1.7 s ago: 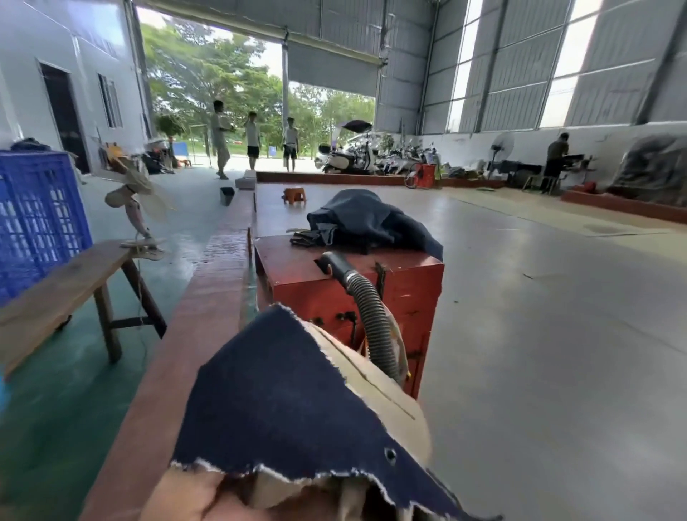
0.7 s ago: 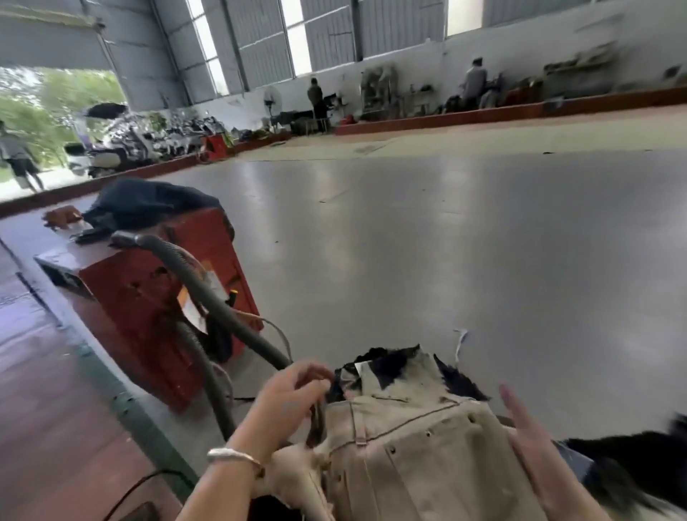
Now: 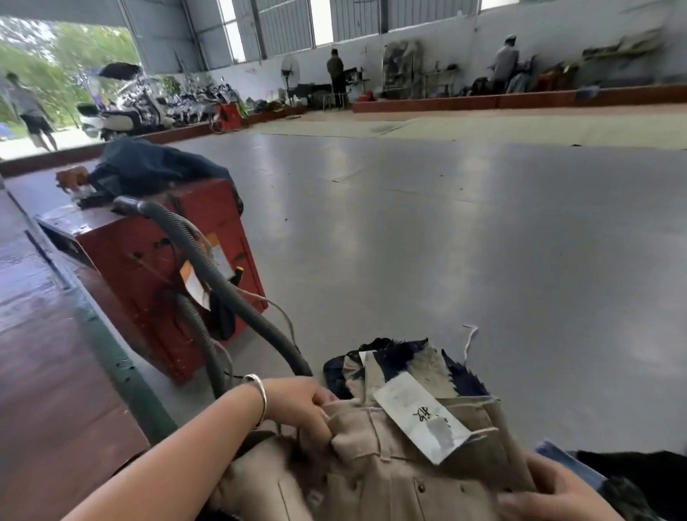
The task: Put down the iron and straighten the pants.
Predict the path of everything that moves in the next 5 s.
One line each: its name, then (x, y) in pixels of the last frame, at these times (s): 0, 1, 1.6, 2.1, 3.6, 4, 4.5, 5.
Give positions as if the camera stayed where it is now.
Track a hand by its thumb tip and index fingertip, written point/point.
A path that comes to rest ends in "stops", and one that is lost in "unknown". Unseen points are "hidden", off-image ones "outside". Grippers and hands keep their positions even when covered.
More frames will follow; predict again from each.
khaki shorts with navy patches and a paper tag: (392, 462) (343, 494) (358, 478) (614, 475) outside (567, 520) stops
left hand: (330, 445)/(340, 434) outside outside/(274, 496) (497, 380)/(494, 382) (565, 494)/(566, 496) (356, 379)/(355, 380) (348, 344)/(348, 346) (344, 341)/(343, 343)
right hand: (499, 509)/(505, 479) (500, 492)/(493, 509) outside/(507, 466) outside outside outside (406, 425)/(411, 410) (401, 404)/(400, 392)

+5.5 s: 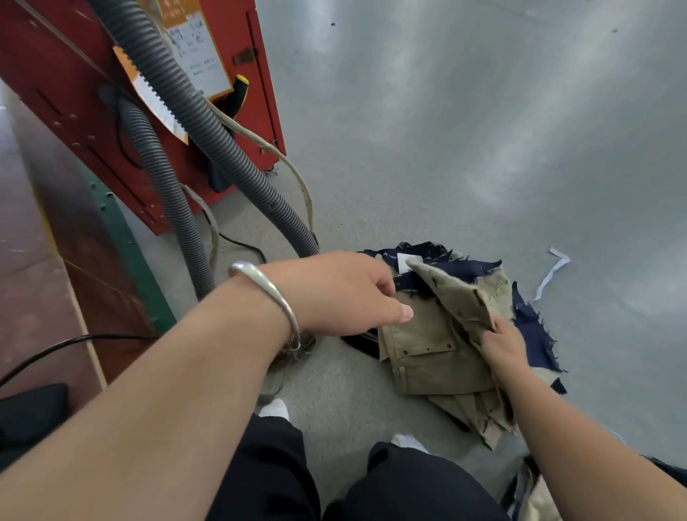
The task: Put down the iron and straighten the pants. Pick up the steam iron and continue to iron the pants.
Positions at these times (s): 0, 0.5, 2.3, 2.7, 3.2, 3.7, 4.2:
khaki shorts with frayed navy patches: (483, 306) (528, 417) hidden hidden outside outside hidden
left hand: (417, 303)/(402, 300) (499, 343)/(427, 209) unknown
right hand: (482, 330)/(471, 325) (533, 306)/(579, 343) unknown

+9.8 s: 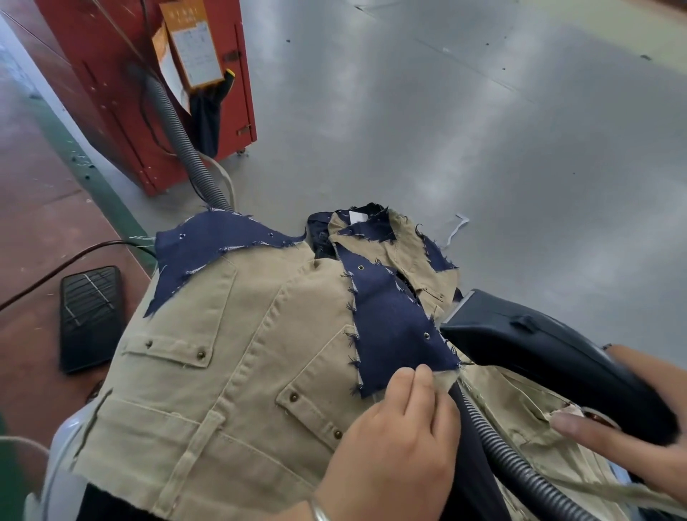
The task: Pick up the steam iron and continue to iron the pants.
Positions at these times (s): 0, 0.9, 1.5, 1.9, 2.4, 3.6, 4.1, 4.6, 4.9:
khaki shorts with frayed navy patches: (258, 360) (259, 353) (256, 349) (261, 348) (286, 368) (291, 361) (283, 360) (286, 351) (285, 349)
black handheld steam iron with hose: (547, 349) (418, 228) (476, 310) (399, 218) (517, 291) (455, 311) (461, 198) (465, 287) (458, 202)
left hand: (421, 406)/(434, 402) (419, 393)/(424, 403) (407, 397)/(417, 406) (404, 423)/(428, 403) (460, 442)/(470, 432) (440, 418)/(444, 445) (439, 404)/(453, 414) (439, 389)/(449, 420) (440, 382)/(449, 399)
right hand: (622, 411)/(643, 364) (416, 273)/(451, 258) (487, 394)/(517, 353) (405, 258)/(432, 238) (565, 344)/(563, 286) (466, 372)/(497, 343) (468, 257)/(492, 235) (473, 349)/(480, 319) (459, 249)/(479, 235)

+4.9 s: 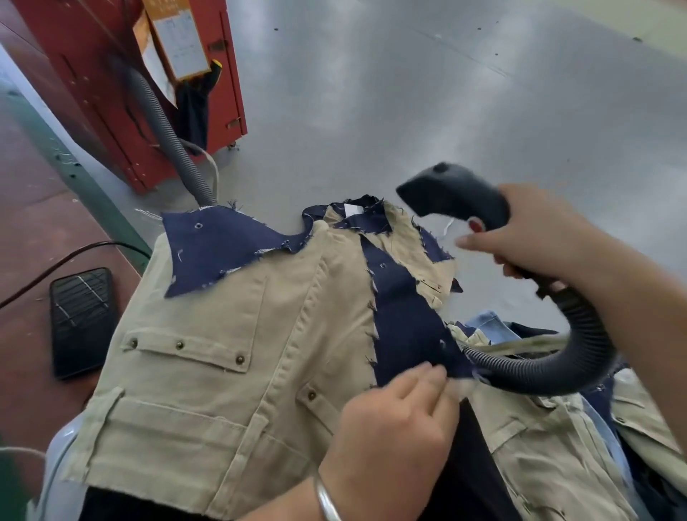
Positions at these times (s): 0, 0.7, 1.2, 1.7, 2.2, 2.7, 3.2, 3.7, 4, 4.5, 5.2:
black handheld steam iron with hose: (456, 193) (506, 342) (544, 295) (494, 278) (504, 337) (566, 333) (545, 287) (475, 293) (563, 268) (496, 311) (563, 358)
left hand: (443, 378)/(452, 394) (406, 402)/(413, 364) (394, 376)/(409, 343) (407, 382)/(411, 351) (408, 380)/(409, 348) (410, 382)/(412, 352) (409, 384)/(413, 355) (404, 385)/(413, 357) (394, 388)/(409, 365) (397, 388)/(404, 362) (415, 394)/(427, 353)
right hand: (459, 242)/(479, 227) (510, 408)/(526, 370) (545, 368)/(559, 325) (497, 337)/(519, 316) (509, 405)/(517, 368) (558, 410)/(574, 369) (532, 354)/(553, 324) (476, 347)/(495, 328) (552, 342)/(570, 306) (495, 364)/(511, 343) (560, 437)/(576, 396)

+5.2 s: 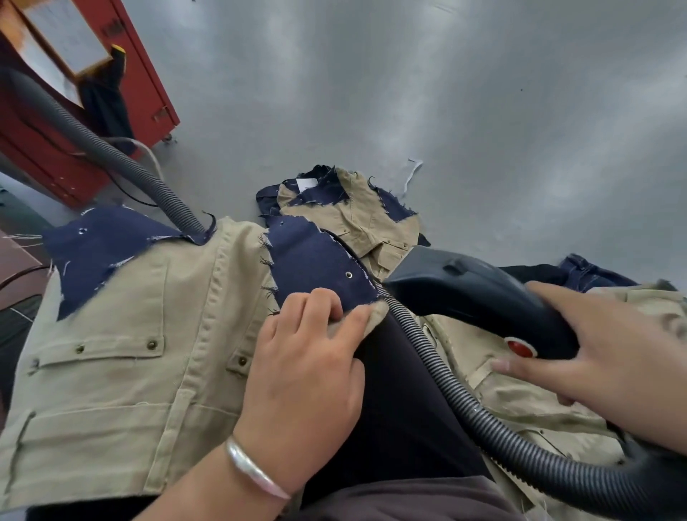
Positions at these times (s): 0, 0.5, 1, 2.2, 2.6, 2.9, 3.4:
khaki shorts with frayed navy patches: (204, 338) (201, 337) (205, 336) (212, 344) (219, 340) stops
black handheld steam iron with hose: (481, 293) (444, 205) (387, 248) (328, 244) (333, 159) (363, 277) (339, 113)
left hand: (346, 359)/(361, 315) (331, 353)/(353, 320) (335, 353)/(344, 352) (351, 374)/(366, 371) (362, 392)/(374, 382) (361, 383)/(374, 379) (354, 390)/(379, 386)
right hand: (484, 371)/(496, 328) (442, 268)/(463, 238) (406, 305)/(422, 280) (365, 292)/(374, 264) (358, 218)/(374, 187) (390, 322)/(405, 290) (365, 177)/(384, 143)

